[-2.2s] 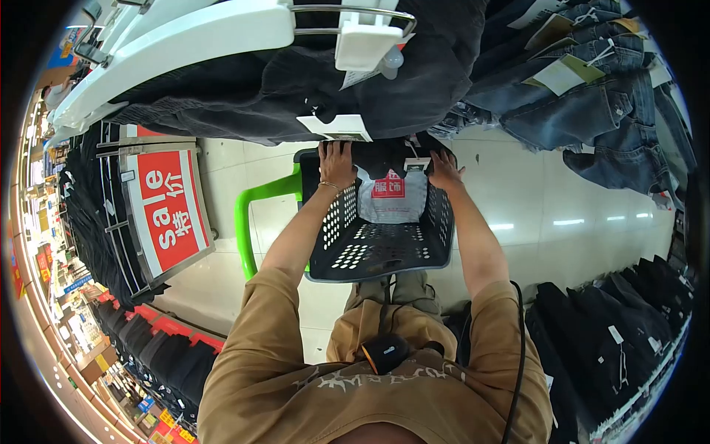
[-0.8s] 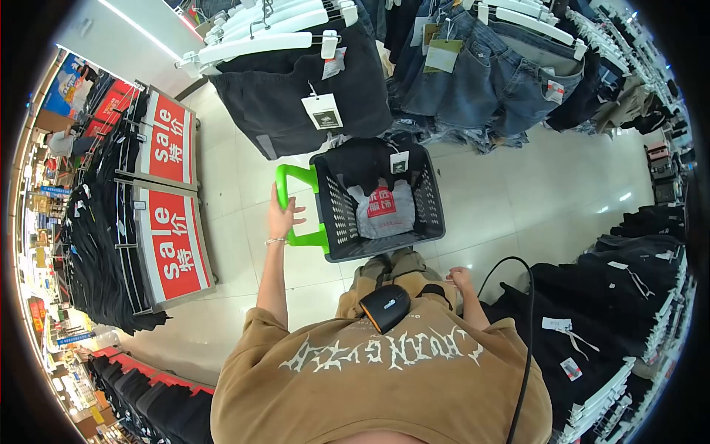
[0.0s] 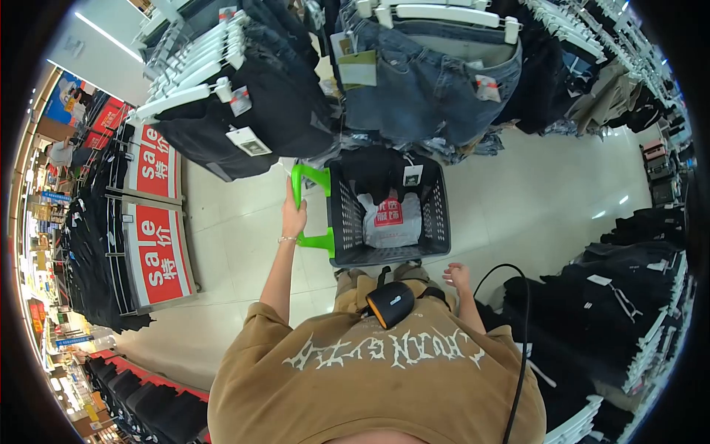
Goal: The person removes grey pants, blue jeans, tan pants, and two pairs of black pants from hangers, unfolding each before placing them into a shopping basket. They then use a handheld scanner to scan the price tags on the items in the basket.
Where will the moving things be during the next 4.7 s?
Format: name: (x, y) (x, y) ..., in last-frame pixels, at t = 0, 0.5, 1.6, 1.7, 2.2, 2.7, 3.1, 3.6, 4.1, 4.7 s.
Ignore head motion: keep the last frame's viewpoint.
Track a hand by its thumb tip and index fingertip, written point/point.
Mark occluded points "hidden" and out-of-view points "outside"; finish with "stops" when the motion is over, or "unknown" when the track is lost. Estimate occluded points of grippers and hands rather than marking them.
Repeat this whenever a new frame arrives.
black shopping basket with green handle: (386, 213) (434, 204) (440, 185) (445, 183) (474, 169) stops
blue denim shorts: (427, 89) (427, 89) (427, 89) (427, 89) (422, 94) (431, 99) (439, 94) (434, 94) (416, 104) (435, 128)
white clip hanger: (444, 14) (444, 14) (433, 11) (431, 13) (433, 17) (443, 15) (451, 16) (451, 16) (442, 14) (472, 3)
left hand: (303, 203)/(287, 178) (360, 199)/(342, 171) (388, 200)/(382, 182) (392, 201)/(387, 183) (402, 163)/(388, 149) (407, 71)/(399, 74) (413, 72)/(403, 78) (409, 68)/(397, 76) (439, 89)/(428, 97) (469, 113)/(462, 116)
right hand: (451, 268)/(449, 264) (475, 233)/(475, 227) (456, 4)/(463, 5) (453, 3)/(459, 5) (452, 1)/(456, 5) (460, 1)/(462, 2) (361, 19)/(372, 22) (360, 33)/(378, 32) (349, 17)/(366, 18) outside

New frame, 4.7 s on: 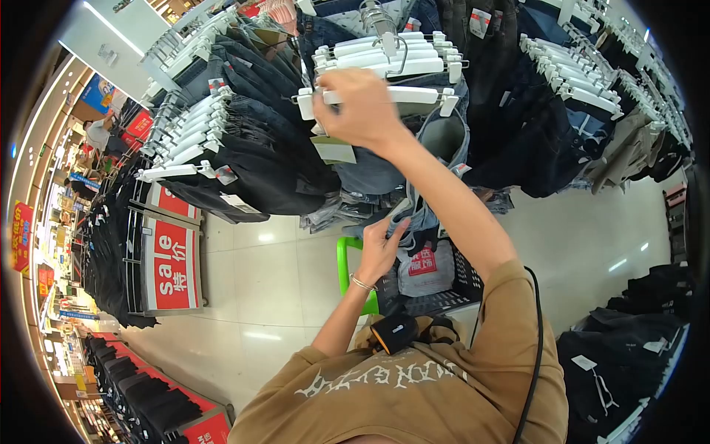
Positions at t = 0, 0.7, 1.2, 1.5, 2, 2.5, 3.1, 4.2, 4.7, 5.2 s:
blue denim shorts: (419, 200) (427, 214) (424, 218) (424, 222) (410, 251) (411, 264) (410, 287) (481, 252) (478, 260) (477, 267)
white clip hanger: (399, 95) (373, 93) (374, 100) (377, 104) (379, 89) (392, 90) (386, 90) stops
left hand: (407, 220)/(404, 220) (416, 251)/(413, 238) (413, 252)/(408, 241) (410, 255)/(412, 239) (390, 268)/(392, 255) (378, 300)/(384, 282) (362, 294)/(371, 287) (391, 243)/(394, 238) (363, 244)/(371, 238) (386, 241)/(389, 243)
right hand: (318, 97)/(327, 88) (431, 83)/(435, 96) (442, 77)/(440, 90) (450, 77)/(445, 88) (443, 73)/(443, 81) (470, 92)/(481, 86) (479, 298)/(462, 241) (590, 232)/(585, 229) (599, 227)/(589, 227) (584, 225)/(575, 228)

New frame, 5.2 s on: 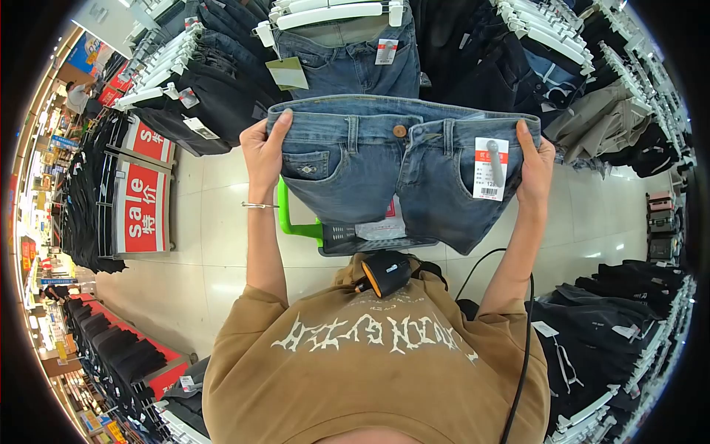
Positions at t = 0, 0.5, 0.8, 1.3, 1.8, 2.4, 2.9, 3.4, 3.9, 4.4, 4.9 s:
blue denim shorts: (402, 169) (414, 173) (418, 176) (420, 172) (429, 173) (420, 180) (423, 189) (424, 178) (372, 195) (378, 180) (382, 151)
left hand: (289, 113)/(297, 120) (310, 133)/(313, 134) (300, 128)/(304, 143) (309, 131)/(313, 139) (325, 147)/(325, 137) (310, 138)/(307, 124) (310, 135)/(304, 115) (328, 174)/(331, 151) (299, 195)/(296, 188) (316, 175)/(312, 172) (338, 134)/(333, 136)
right hand: (520, 124)/(510, 129) (537, 134)/(524, 141) (548, 140)/(534, 144) (547, 130)/(533, 134) (559, 128)/(544, 132) (551, 132)/(539, 135) (553, 134)/(538, 135) (551, 133)/(535, 134) (469, 191)/(471, 193) (457, 174)/(460, 180) (428, 128)/(431, 136)

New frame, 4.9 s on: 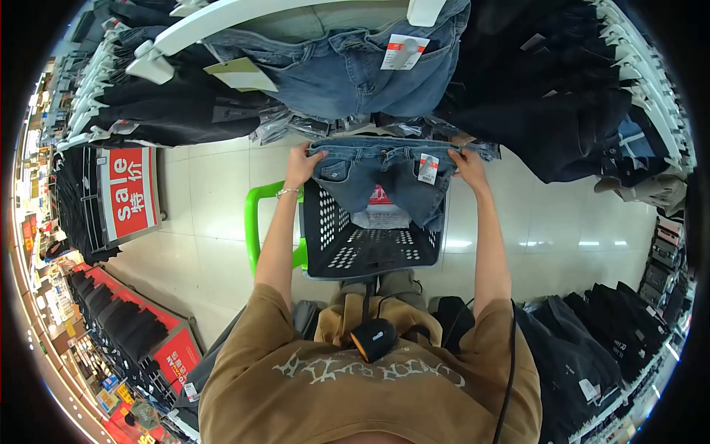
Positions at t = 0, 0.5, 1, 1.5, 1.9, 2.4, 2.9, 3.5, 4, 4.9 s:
black shopping basket with green handle: (372, 228) (372, 228) (372, 228) (372, 228) (370, 216) (378, 220) (402, 231) (464, 243) (499, 250) (547, 251)
blue denim shorts: (383, 174) (378, 155) (377, 166) (531, 201) stops
left hand: (325, 149)/(319, 149) (331, 122)/(319, 114) (360, 152)/(347, 141) (338, 183)/(317, 158) (275, 231)/(244, 209) (273, 228)/(253, 205) (304, 228)/(292, 204) (380, 227)/(374, 199) (453, 233)/(446, 208) (498, 234)/(491, 213)
right hand: (450, 149)/(452, 159) (432, 116)/(443, 117) (414, 159)/(419, 148) (417, 189)/(428, 177) (449, 251)/(441, 257) (453, 288)/(446, 302) (466, 297)/(452, 302) (518, 290)/(505, 299) (535, 282)/(526, 292) (571, 237)/(565, 249)

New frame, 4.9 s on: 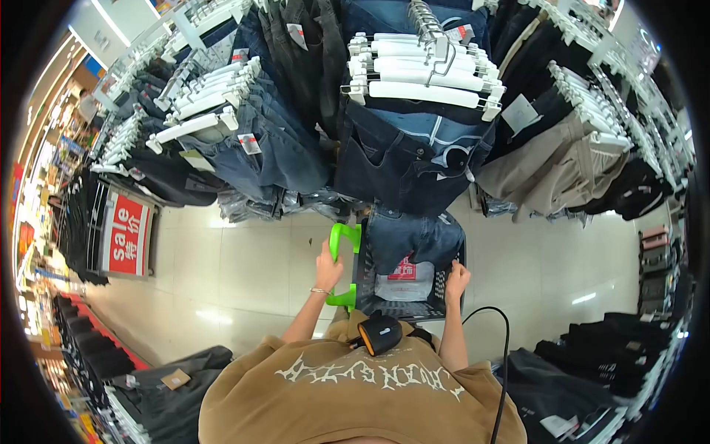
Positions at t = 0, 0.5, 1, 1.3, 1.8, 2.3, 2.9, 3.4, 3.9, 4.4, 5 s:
dark navy denim shorts: (410, 161) (408, 163) (414, 171) (404, 176) (408, 176) (411, 177) (425, 195) (435, 209) (432, 209) (430, 217) (407, 256)
white clip hanger: (424, 92) (424, 92) (434, 99) (426, 100) (426, 98) (422, 97) (422, 93) (411, 84) (408, 94) (409, 93) (427, 97)
left hand: (341, 254)/(330, 237) (359, 123)/(344, 110) (369, 138)/(360, 133) (369, 138)/(359, 136) (369, 140)/(356, 139) (372, 145)/(356, 156) (399, 204)/(394, 193) (412, 237)/(414, 214) (409, 247)/(418, 214) (403, 248)/(404, 224) (385, 261)/(381, 249)
right hand: (456, 261)/(452, 273) (462, 195)/(460, 210) (336, 82)/(352, 82) (316, 90)/(340, 92) (314, 93)/(342, 94) (316, 88)/(340, 92) (324, 88)/(337, 79) (474, 87)/(479, 89) (471, 81)/(474, 96) (472, 78)/(473, 90) (488, 108)/(502, 93)

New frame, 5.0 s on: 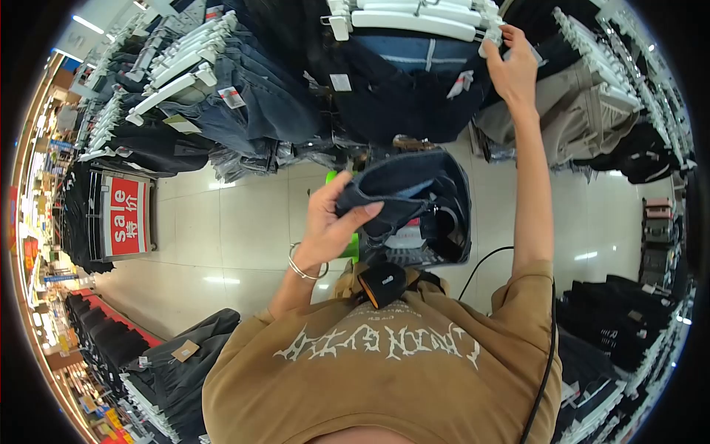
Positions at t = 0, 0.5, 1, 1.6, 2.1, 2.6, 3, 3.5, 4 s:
dark navy denim shorts: (405, 200) (414, 218) (414, 243) (508, 240) (519, 240) (474, 254) (451, 246) (436, 228) (441, 226)
white clip hanger: (415, 21) (409, 35) hidden hidden hidden hidden hidden hidden hidden
left hand: (376, 205)/(371, 191) (376, 216)/(381, 178) (320, 238)/(308, 184) (419, 204)/(416, 196) (428, 208)/(416, 214) (391, 263)/(386, 255) (375, 246)/(378, 237) (372, 229)/(373, 226) (342, 265)/(345, 255)
right hand: (488, 40)/(503, 27) (457, 269)/(481, 219) (490, 250)/(485, 238) (578, 237)/(579, 218) (586, 234)/(588, 236) (542, 254)/(539, 246) (520, 249)/(520, 246) (498, 234)/(501, 241) (510, 249)/(513, 250)

